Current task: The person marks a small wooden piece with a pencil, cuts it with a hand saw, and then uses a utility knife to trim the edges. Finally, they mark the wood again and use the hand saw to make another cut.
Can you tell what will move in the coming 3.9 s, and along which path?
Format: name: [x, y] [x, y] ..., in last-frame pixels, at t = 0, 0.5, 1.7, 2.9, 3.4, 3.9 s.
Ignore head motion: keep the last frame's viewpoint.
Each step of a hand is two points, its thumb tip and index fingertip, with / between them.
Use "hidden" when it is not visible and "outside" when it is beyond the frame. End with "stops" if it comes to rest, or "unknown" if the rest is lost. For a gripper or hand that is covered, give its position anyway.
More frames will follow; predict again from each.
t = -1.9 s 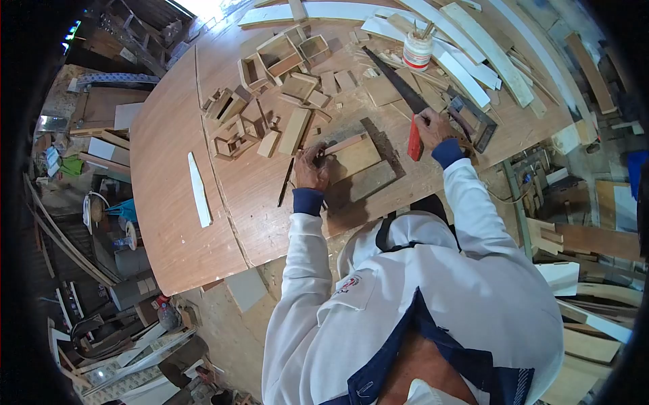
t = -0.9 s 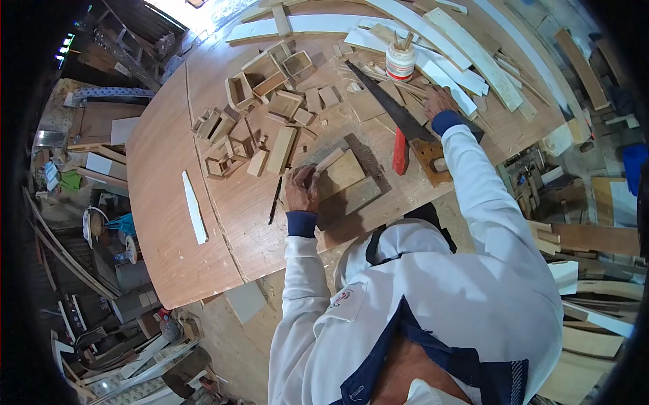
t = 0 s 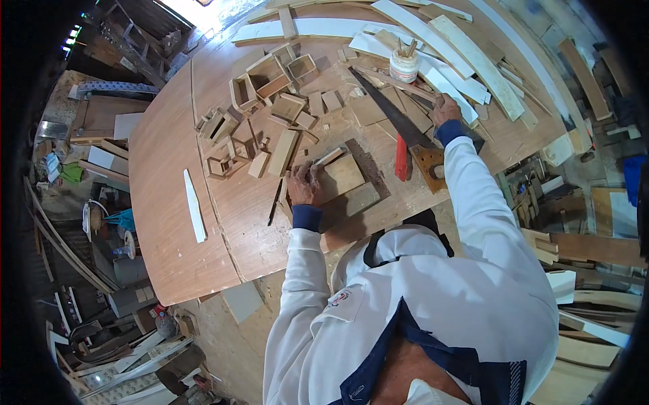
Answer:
long thin wooden strips: [401, 86] [406, 95] [315, 178] stops
short narrow wooden piece: [328, 158] [314, 142] [333, 134] stops
left hand: [314, 167]/[311, 164] [316, 142]/[315, 140] [296, 196]/[297, 187] [295, 189]/[297, 179] stops
right hand: [438, 96]/[438, 98] [447, 113]/[443, 123] [370, 163]/[369, 152] [357, 176]/[358, 159] stops

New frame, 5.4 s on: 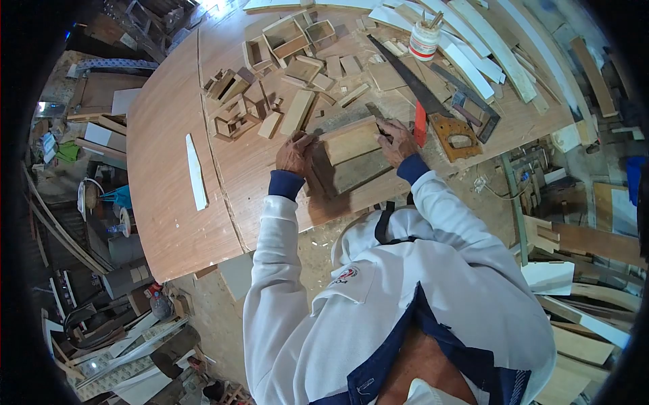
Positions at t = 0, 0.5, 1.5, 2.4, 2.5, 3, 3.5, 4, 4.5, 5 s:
long thin wooden strips: [331, 135] [330, 134] [329, 134] [293, 134] [294, 134] [269, 131] [268, 160] [327, 127] [356, 131] [361, 129]
flat rectangular wooden board: [352, 143] [352, 143] [352, 143] [356, 107] [370, 100] [333, 112] [291, 123] [299, 118] stops
left hand: [313, 144]/[314, 137] [314, 144]/[316, 137] [312, 144]/[313, 138] [276, 161]/[270, 154] [281, 163]/[274, 151] [272, 162]/[263, 155] [271, 191]/[265, 188] [319, 144]/[316, 136] [348, 138]/[346, 131] [352, 138]/[346, 135]
right hand: [379, 136]/[378, 118] [378, 137]/[377, 121] [377, 136]/[379, 121] [365, 126]/[379, 98] [374, 115]/[393, 95] [346, 129]/[354, 103] [309, 124]/[297, 105] [418, 118]/[424, 121] [452, 158]/[455, 142] [445, 151]/[455, 140]

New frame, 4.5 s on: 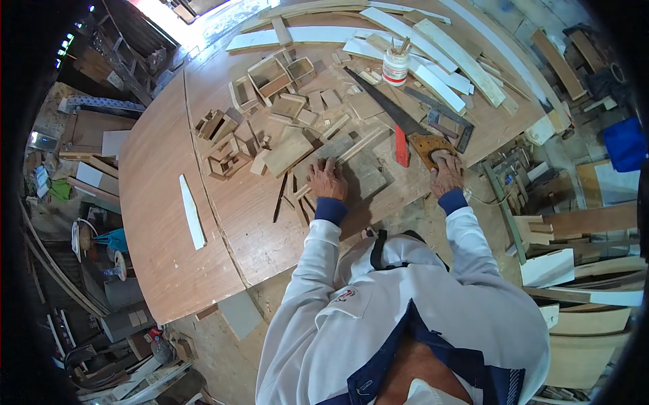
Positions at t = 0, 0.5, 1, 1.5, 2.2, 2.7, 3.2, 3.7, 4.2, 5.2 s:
hand saw with wooden handle: [404, 120] [408, 123] [413, 153] [414, 188] [408, 196] [407, 193] [408, 197] [411, 200] stops
long thin wooden strips: [343, 160] [347, 157] [345, 159] [356, 152] stops
left hand: [336, 167]/[333, 160] [340, 166]/[334, 164] [338, 169]/[334, 160] [353, 166]/[348, 153] [357, 166]/[350, 151] [357, 166]/[350, 148] [355, 147]/[345, 149] [359, 148]/[348, 145] stops
right hand: [435, 172]/[435, 157] [427, 166]/[435, 155] [442, 191]/[444, 191] [448, 233]/[453, 218] [436, 245]/[441, 226] [438, 245]/[443, 228] [438, 247]/[443, 228] [441, 250]/[447, 233] stops

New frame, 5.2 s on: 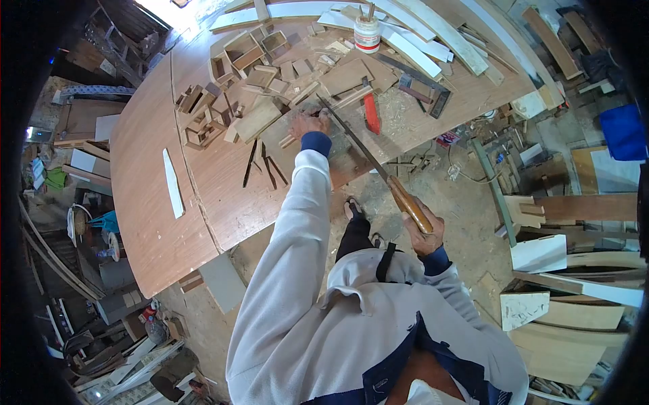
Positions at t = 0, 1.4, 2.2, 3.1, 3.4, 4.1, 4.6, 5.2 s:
hand saw with wooden handle: [372, 160] [362, 150] [358, 146] [360, 151] [358, 147] [368, 160] [361, 152] [361, 150]
right hand: [405, 217]/[412, 198] [394, 203]/[399, 184] [389, 199]/[393, 180] [395, 205]/[399, 186] [390, 199]/[393, 182] [403, 212]/[406, 194] [394, 207]/[396, 188] [393, 204]/[397, 184]

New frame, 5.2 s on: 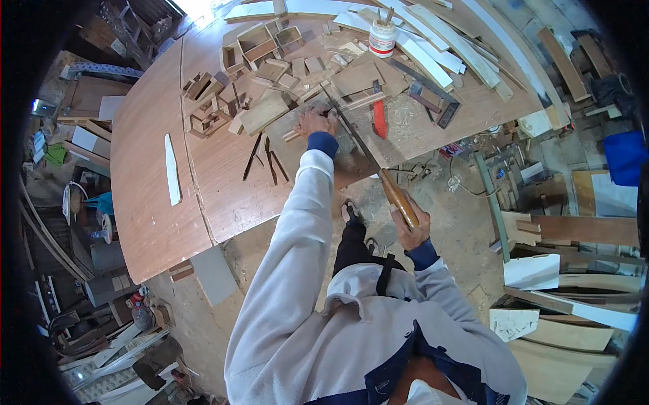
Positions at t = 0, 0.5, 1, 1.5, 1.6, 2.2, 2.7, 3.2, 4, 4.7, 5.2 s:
hand saw with wooden handle: [367, 153] [380, 173] [380, 175] [366, 154] [367, 156] [366, 155] [379, 161] [380, 172] [384, 176] [384, 176] [380, 171]
left hand: [334, 113]/[326, 111] [333, 114]/[324, 110] [330, 113]/[321, 110] [331, 126]/[325, 110] [331, 129]/[325, 111] [332, 129]/[324, 112] [332, 130]/[326, 112] [331, 127]/[324, 108] [333, 113]/[324, 108] stops
right hand: [395, 210]/[400, 191] [408, 230]/[415, 212] [405, 229]/[410, 210] [390, 207]/[397, 188] [390, 208]/[397, 189] [388, 209]/[396, 188] [406, 224]/[412, 206] [407, 233]/[412, 216] [409, 234]/[416, 216] [411, 233]/[416, 215] [407, 228]/[414, 209]

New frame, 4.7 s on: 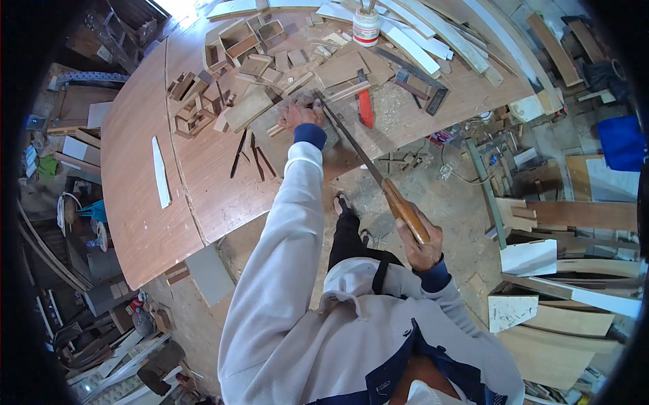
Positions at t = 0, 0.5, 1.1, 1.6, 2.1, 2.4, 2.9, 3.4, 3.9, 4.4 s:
hand saw with wooden handle: [370, 166] [366, 160] [370, 161] [372, 164] [353, 144] [366, 162] [351, 140] [367, 163] stops
left hand: [317, 104]/[309, 101] [317, 107]/[309, 100] [317, 107]/[313, 101] [321, 107]/[313, 103] [317, 104]/[309, 102] [318, 106]/[311, 103] [319, 120]/[309, 102] stops
right hand: [401, 223]/[406, 205] [396, 218]/[403, 199] [398, 217]/[405, 199] [400, 221]/[406, 203] [381, 199]/[386, 180] [393, 218]/[399, 198] [378, 194]/[386, 173] [394, 222]/[401, 201] stops

